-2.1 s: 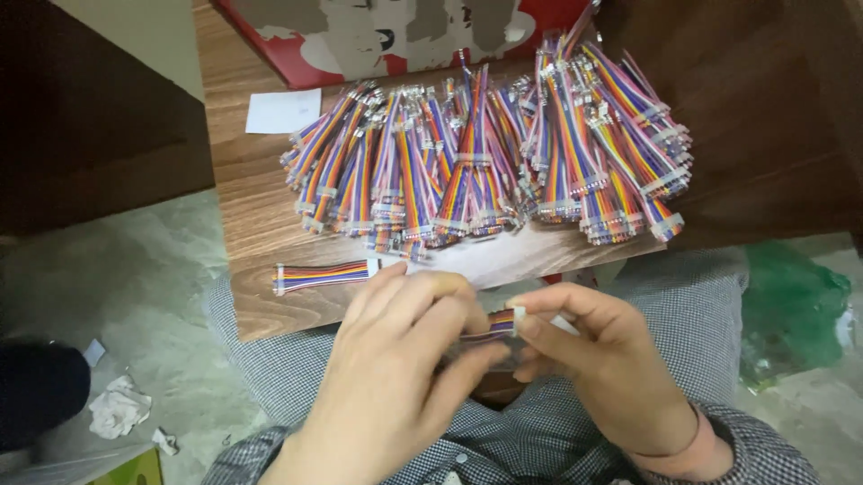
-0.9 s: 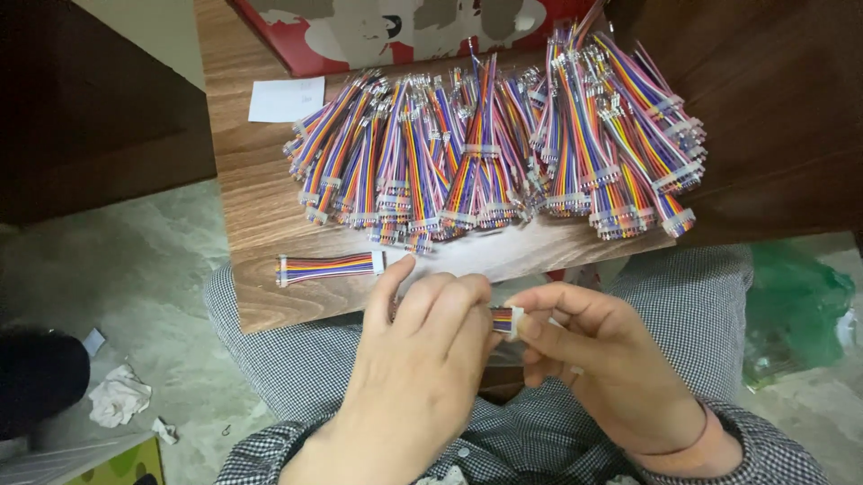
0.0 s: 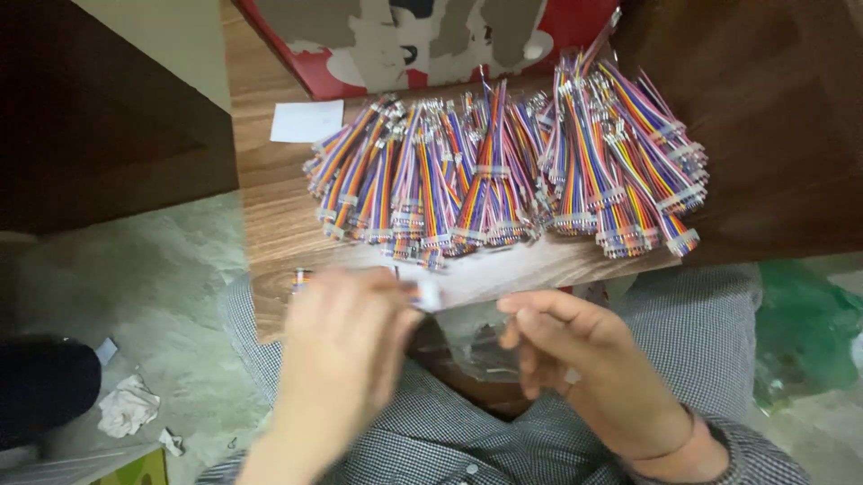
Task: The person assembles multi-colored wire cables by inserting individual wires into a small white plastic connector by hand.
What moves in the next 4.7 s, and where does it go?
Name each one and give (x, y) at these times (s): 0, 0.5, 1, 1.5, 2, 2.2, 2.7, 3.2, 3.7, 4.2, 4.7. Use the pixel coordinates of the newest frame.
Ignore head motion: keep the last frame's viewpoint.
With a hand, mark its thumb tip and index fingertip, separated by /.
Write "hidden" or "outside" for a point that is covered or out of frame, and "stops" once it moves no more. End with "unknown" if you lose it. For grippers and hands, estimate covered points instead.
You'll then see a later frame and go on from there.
multi-colored ribbon cable: (405, 291) (339, 288) stops
multi-colored ribbon cable: (473, 206) (466, 195) (499, 257) (473, 327) (522, 413) (519, 410) (498, 398) (475, 373) (475, 391) (468, 422) (470, 415)
small white plastic connector: hidden hidden hidden hidden hidden hidden hidden (544, 325) (531, 369) (536, 373) (538, 382)
left hand: (413, 314)/(405, 297) (469, 236)/(466, 211) (477, 327)/(461, 287) (469, 304)/(499, 296) (548, 397)/(560, 416) (548, 394)/(557, 416) (529, 359)/(541, 373) (500, 353)/(510, 373) (523, 399)/(535, 406) (516, 428)/(516, 442) (518, 411)/(513, 434)
right hand: (531, 320)/(504, 305) (535, 298)/(502, 301) (516, 306)/(510, 357) (504, 386)/(505, 415) (554, 343)/(520, 359) (548, 340)/(527, 354) (544, 332)/(509, 335) (567, 334)/(526, 305) (547, 371)/(518, 352) (553, 376)/(527, 363) (559, 382)/(529, 367)

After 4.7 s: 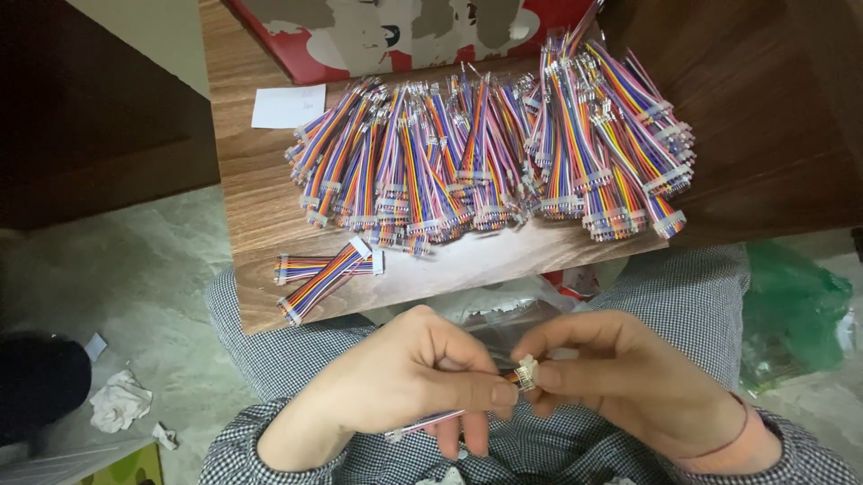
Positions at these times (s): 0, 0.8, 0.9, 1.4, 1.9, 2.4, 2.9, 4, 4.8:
multi-colored ribbon cable: (458, 404) (454, 399) (453, 397) (452, 389) (479, 357) (488, 353) (481, 354) (321, 266) (321, 266)
multi-colored ribbon cable: (476, 136) (476, 136) (476, 136) (476, 136) (476, 136) (476, 136) (476, 136) (476, 136) (489, 228)
small white plastic connector: (527, 370) (526, 363) (527, 365) (522, 360) (516, 355) (510, 349) (508, 357) hidden hidden
left hand: (506, 398)/(502, 421) (503, 391)/(496, 419) (500, 391)/(496, 416) (499, 384)/(490, 408) (497, 371)/(486, 403) (485, 372)/(479, 402) (474, 372)/(464, 386) (501, 175)/(454, 154) (468, 292)/(464, 286)
right hand: (548, 371)/(518, 356) (546, 367)/(516, 347) (547, 370)/(520, 350) (543, 368)/(515, 342) (527, 373)/(512, 353) (516, 367)/(502, 347) (512, 375)/(501, 360) (527, 317)/(500, 319) (512, 282)/(499, 295)

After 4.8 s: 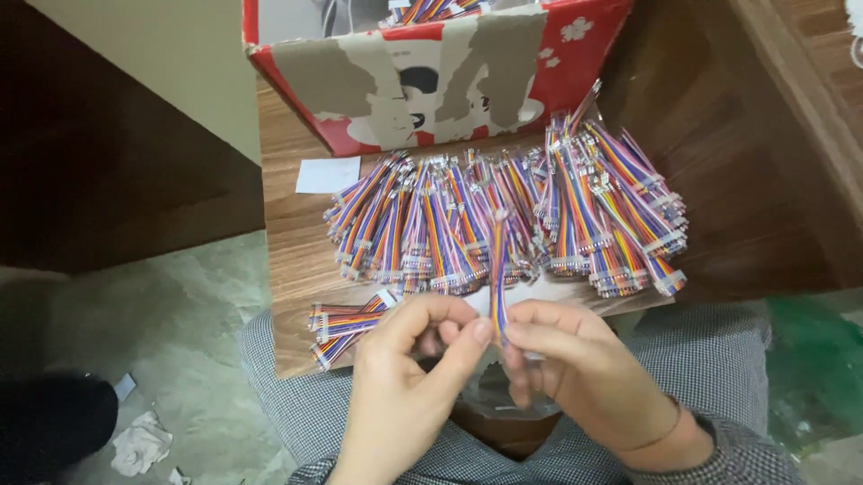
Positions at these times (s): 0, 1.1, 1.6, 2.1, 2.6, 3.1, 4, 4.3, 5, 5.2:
multi-colored ribbon cable: (498, 280) (468, 344) (471, 365) (497, 435) (509, 382) (481, 415) (496, 416) (496, 412) (503, 403) (506, 396)
small white plastic connector: hidden hidden hidden hidden hidden (518, 392) (539, 404) (537, 405) (530, 399) (528, 391)
left hand: (479, 337)/(476, 331) (480, 349)/(496, 364) (445, 325)/(475, 322) (519, 404)/(526, 434) (514, 387)/(523, 375) (507, 422)/(521, 422) (514, 434)/(508, 454) (512, 426)/(508, 446) (509, 413)/(493, 443) (513, 406)/(499, 437)
right hand: (519, 328)/(507, 340) (502, 401)/(497, 402) (506, 422)/(505, 415) (515, 386)/(503, 371) (536, 353)/(519, 357) (539, 402)/(511, 377) (552, 406)/(530, 398) (554, 407)/(530, 395) (543, 414)/(529, 397) (537, 407)/(523, 389)

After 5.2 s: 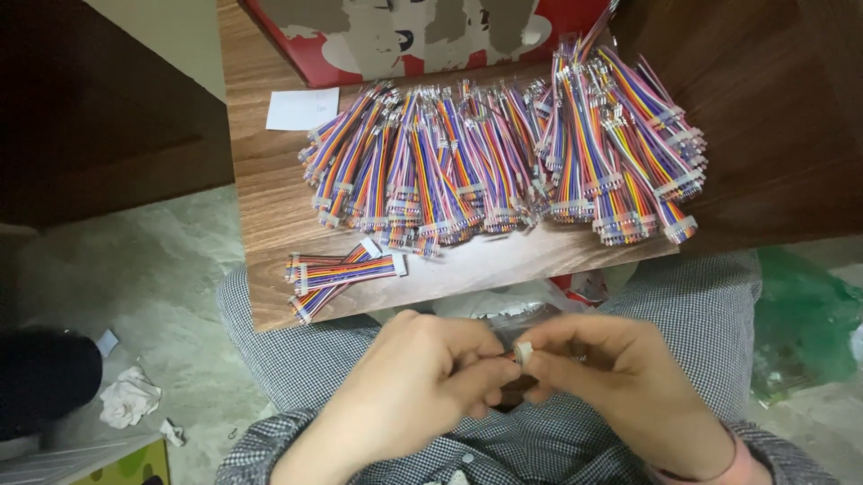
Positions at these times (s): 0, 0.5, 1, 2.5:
multi-colored ribbon cable: (502, 360) (499, 353) (492, 355) (488, 344)
left hand: (509, 371)/(494, 403) (490, 369)/(484, 404) (489, 365)/(479, 391) (483, 354)/(475, 362)
right hand: (533, 370)/(519, 351) (528, 357)/(513, 337) (526, 372)/(511, 354) (520, 356)/(503, 338)

